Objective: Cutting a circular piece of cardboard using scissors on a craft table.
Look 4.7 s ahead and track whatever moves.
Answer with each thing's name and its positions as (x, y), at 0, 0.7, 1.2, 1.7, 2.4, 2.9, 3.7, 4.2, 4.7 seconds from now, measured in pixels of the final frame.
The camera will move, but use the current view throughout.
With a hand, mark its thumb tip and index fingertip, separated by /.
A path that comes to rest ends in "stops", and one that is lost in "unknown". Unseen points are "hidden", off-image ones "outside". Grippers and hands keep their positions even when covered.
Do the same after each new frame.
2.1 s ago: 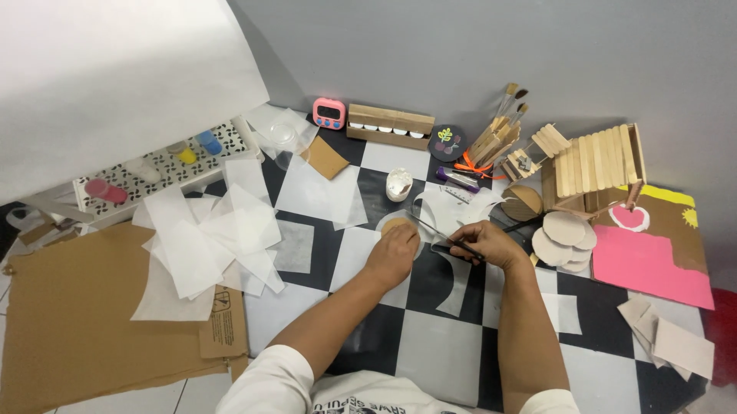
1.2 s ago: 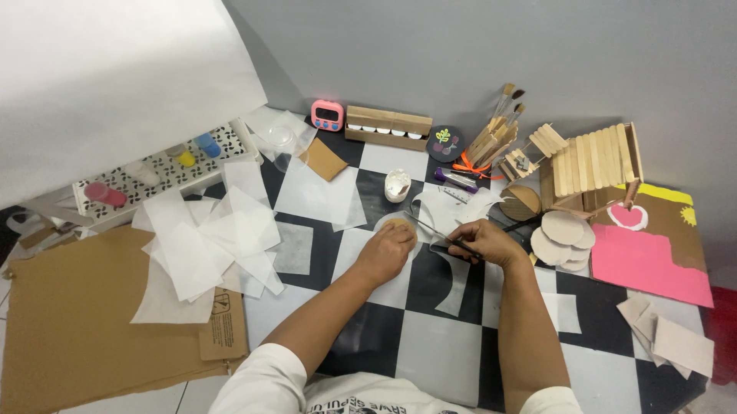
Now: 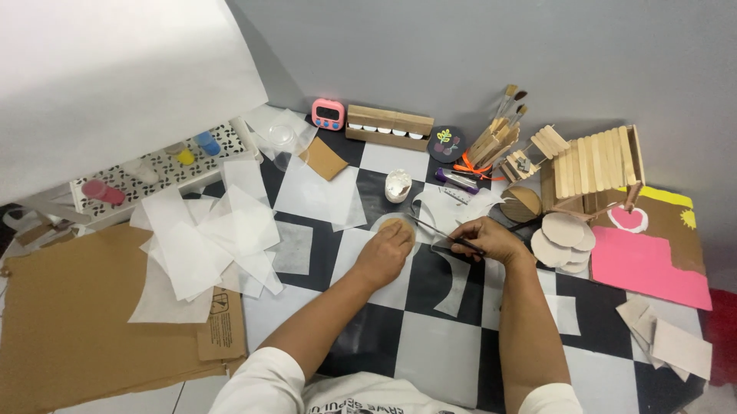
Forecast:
black-handled scissors: (449, 237) (449, 237) (449, 237) (448, 235) (450, 235) (487, 221) (463, 243) (456, 230) (450, 255)
curved translucent paper offcut: (454, 291) (454, 291) (454, 291) (454, 291) (454, 291) (454, 291) (454, 291) (442, 262) (441, 252)
left hand: (409, 246)/(410, 243) (406, 245)/(407, 245) (405, 245)/(407, 246) (404, 246)/(406, 248) (405, 246)/(406, 247) (360, 218)/(353, 197) (404, 255)/(403, 246) (399, 264)/(402, 245) (399, 264)/(402, 244)
right hand: (450, 255)/(448, 242) (449, 254)/(447, 242) (451, 254)/(448, 242) (449, 254)/(447, 241) (451, 254)/(449, 241) (484, 239)/(493, 216) (458, 261)/(466, 244) (456, 250)/(462, 224) (461, 280)/(455, 263)

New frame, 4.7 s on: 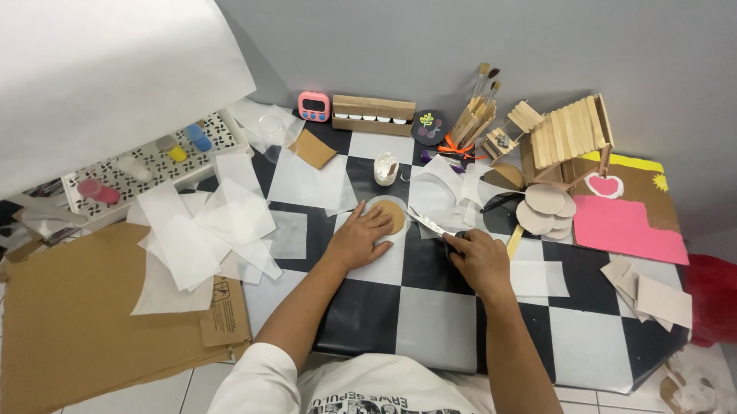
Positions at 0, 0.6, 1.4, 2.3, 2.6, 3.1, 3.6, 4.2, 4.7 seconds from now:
black-handled scissors: (441, 231) (440, 232) (416, 205) (447, 242) (445, 241) (441, 243) stops
cardboard circle on translucent paper: (387, 217) (387, 220) (385, 215) (385, 201) stops
left hand: (393, 243)/(395, 225) (381, 235)/(392, 212) (395, 243)/(392, 222) (382, 207)/(387, 198) (388, 211)/(390, 206) (390, 211)/(390, 206) (390, 212)/(391, 204) (392, 216)/(390, 205) (394, 217)/(390, 204)
right hand: (454, 254)/(447, 238) (456, 256)/(447, 239) (428, 228)/(424, 209) (451, 256)/(450, 249) (449, 256)/(448, 250) (447, 259)/(446, 254) (446, 254)/(444, 252) stops

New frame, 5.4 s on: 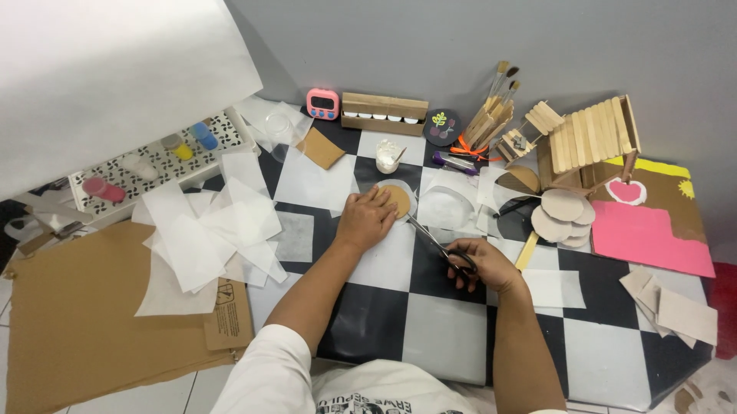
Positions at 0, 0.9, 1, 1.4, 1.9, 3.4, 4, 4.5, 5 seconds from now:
black-handled scissors: (442, 250) (444, 249) (448, 249) (454, 244) (451, 236) (451, 236) (455, 233) (457, 230) (458, 225)
right hand: (447, 258)/(443, 258) (448, 263)/(447, 260) (452, 263)/(451, 262) (458, 253)/(456, 257) (456, 245)/(454, 248) (457, 250)/(457, 247) (461, 243)/(461, 243) (462, 238)/(462, 239) (467, 234)/(467, 234)

